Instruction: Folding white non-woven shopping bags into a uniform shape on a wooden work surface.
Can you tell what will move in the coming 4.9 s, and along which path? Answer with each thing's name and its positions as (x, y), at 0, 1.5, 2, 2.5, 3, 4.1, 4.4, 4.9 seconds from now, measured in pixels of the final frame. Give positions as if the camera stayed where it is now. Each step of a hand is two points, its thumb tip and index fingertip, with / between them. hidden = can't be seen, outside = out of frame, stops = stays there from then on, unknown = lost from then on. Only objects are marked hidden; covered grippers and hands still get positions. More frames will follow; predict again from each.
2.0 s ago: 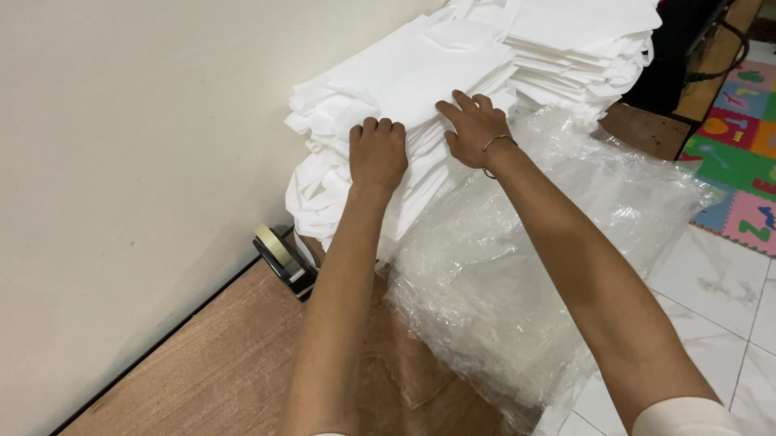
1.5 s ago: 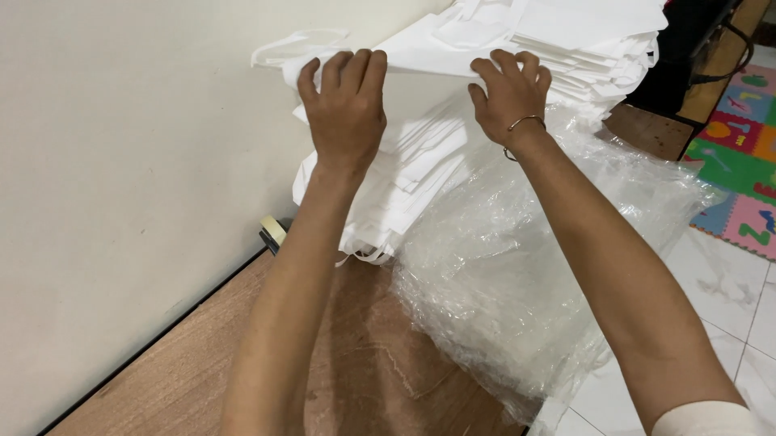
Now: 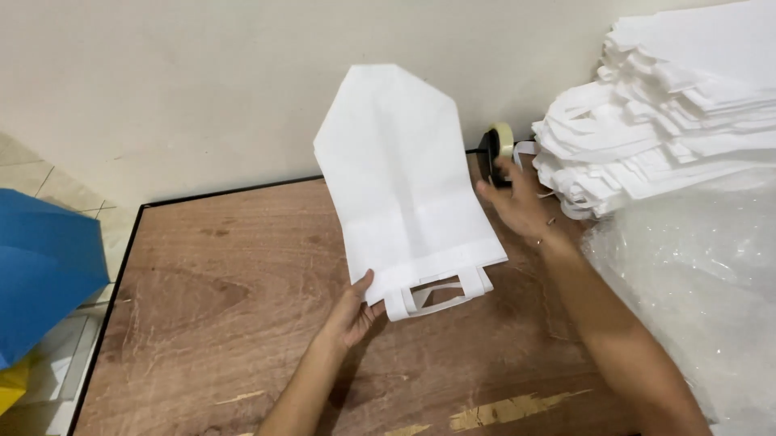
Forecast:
white non-woven bag: (403, 188) (401, 252) (409, 252) (419, 248) stops
left hand: (376, 269)/(378, 269) (371, 300)/(335, 262) (397, 286)/(379, 261) (420, 242)/(400, 221) (420, 243)/(398, 218) (427, 218)/(408, 195) (433, 208)/(412, 187) (637, 155)/(645, 120)
right hand: (474, 187)/(496, 164) (441, 281)/(444, 255) (438, 267)/(446, 248) (422, 269)/(424, 244) (429, 332)/(417, 295) (426, 341)/(408, 315) (455, 354)/(440, 332) (710, 156)/(712, 139)

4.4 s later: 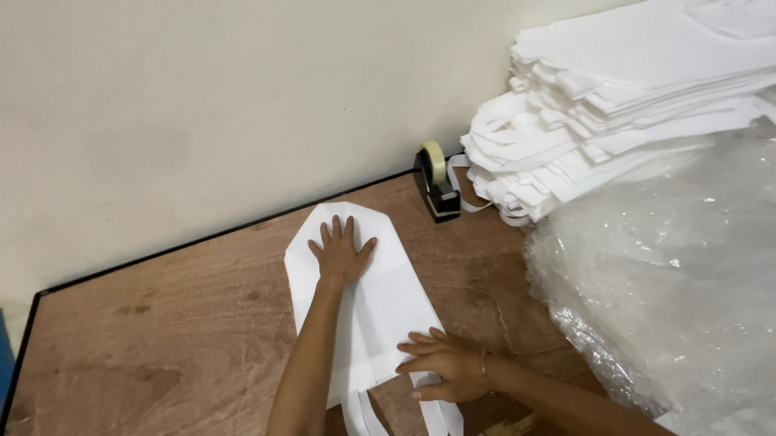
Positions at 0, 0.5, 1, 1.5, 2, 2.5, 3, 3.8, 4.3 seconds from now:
white non-woven bag: (643, 42) (643, 42) (643, 42) (635, 48) (662, 20) (644, 37) (466, 114) (350, 282) (360, 295)
left hand: (373, 238)/(349, 218) (554, 162)/(555, 126) (610, 105)/(612, 91) (614, 117)/(599, 97) (652, 51)/outside (539, 22)/outside (385, 108)/(375, 80) (303, 302)/(287, 283) (316, 314)/(295, 292)
right hand: (416, 397)/(398, 373) (617, 155)/(615, 138) (651, 91)/(656, 72) (634, 107)/(626, 94) (712, 62)/(705, 59) outside (681, 57)/(550, 65) (411, 387)/(413, 337) outside/(422, 409)

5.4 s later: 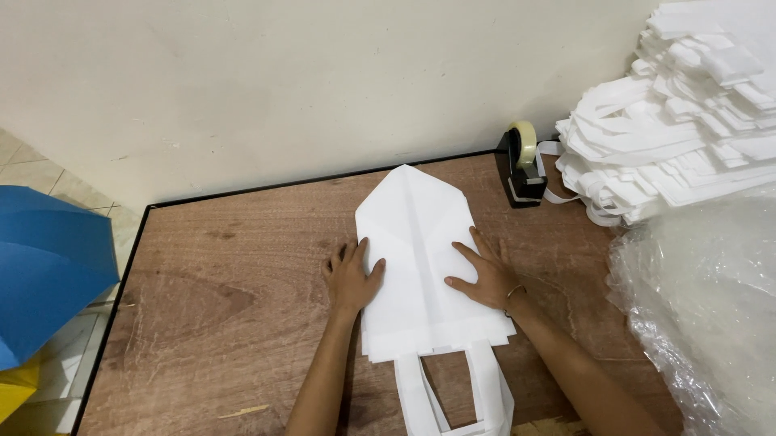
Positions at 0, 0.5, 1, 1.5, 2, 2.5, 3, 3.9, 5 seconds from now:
white non-woven bag: (742, 34) (742, 34) (742, 34) (742, 34) (742, 34) (775, 53) outside (434, 205) (422, 250)
left hand: (383, 259)/(365, 241) (425, 261)/(411, 237) (427, 263)/(413, 235) (589, 208)/(588, 174) (761, 133)/(775, 89) (766, 104)/(759, 99) (736, 67)/(736, 69) (378, 198)/(372, 200) (373, 272)/(361, 244)
right hand: (445, 276)/(453, 244) (428, 295)/(434, 256) (446, 350)/(432, 310) (676, 198)/(688, 166) outside outside outside (535, 193)/(535, 193) (475, 357)/(457, 327)

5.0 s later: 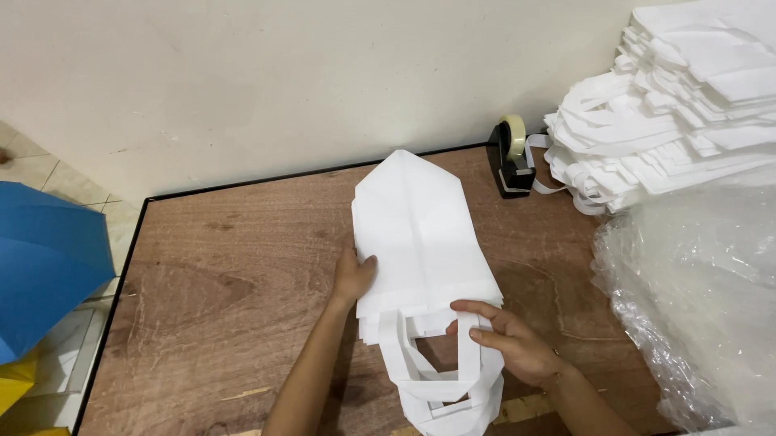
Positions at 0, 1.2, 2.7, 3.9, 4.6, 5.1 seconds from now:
white non-woven bag: (721, 42) (721, 42) (721, 42) (721, 42) outside (664, 57)
left hand: (371, 257)/(359, 232) (389, 250)/(367, 232) (419, 236)/(405, 214) (721, 121)/(735, 85) (729, 121)/(723, 89) (611, 56)/(604, 85)
right hand: (470, 333)/(452, 307) (463, 262)/(470, 238) (467, 290)/(460, 269) outside outside outside

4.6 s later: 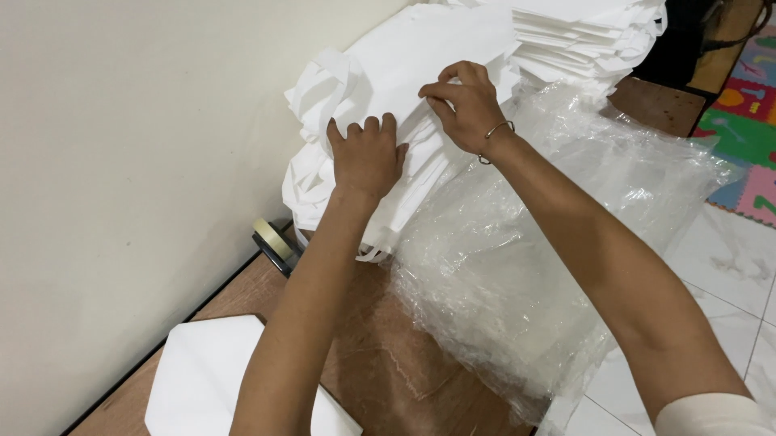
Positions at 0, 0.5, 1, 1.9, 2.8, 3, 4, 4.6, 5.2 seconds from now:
white non-woven bag: (406, 70) (295, 151) (175, 341) (204, 397) outside outside (234, 435) stops
left hand: (404, 145)/(384, 124) (207, 216)/(227, 240) outside/(147, 427) outside outside outside outside outside outside
right hand: (433, 98)/(421, 97) (343, 120)/(370, 64) (263, 304)/(272, 294) outside/(308, 356) outside outside (295, 394)/(311, 346) (307, 422)/(317, 377) (289, 385)/(301, 344)

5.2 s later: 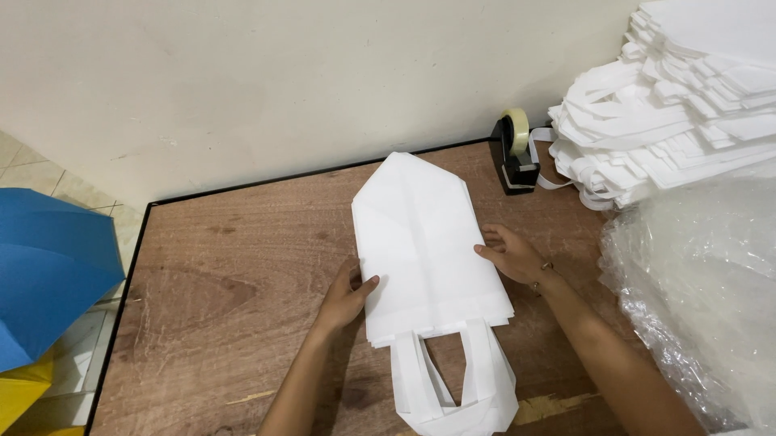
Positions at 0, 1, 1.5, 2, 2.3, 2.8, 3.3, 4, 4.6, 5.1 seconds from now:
left hand: (385, 275)/(361, 259) (350, 256)/(351, 245) (382, 262)/(365, 247) (402, 244)/(381, 225) (397, 242)/(378, 226) (393, 242)/(375, 225) (395, 243)/(375, 226) (426, 231)/(411, 211) (546, 181)/(530, 156) (734, 93)/(753, 67)
right hand: (473, 246)/(486, 228) (494, 235)/(495, 224) (464, 258)/(475, 230) (438, 281)/(445, 245) (446, 264)/(459, 237) (450, 265)/(458, 241) (429, 282)/(437, 248) (410, 311)/(415, 274) (575, 190)/(585, 165) outside

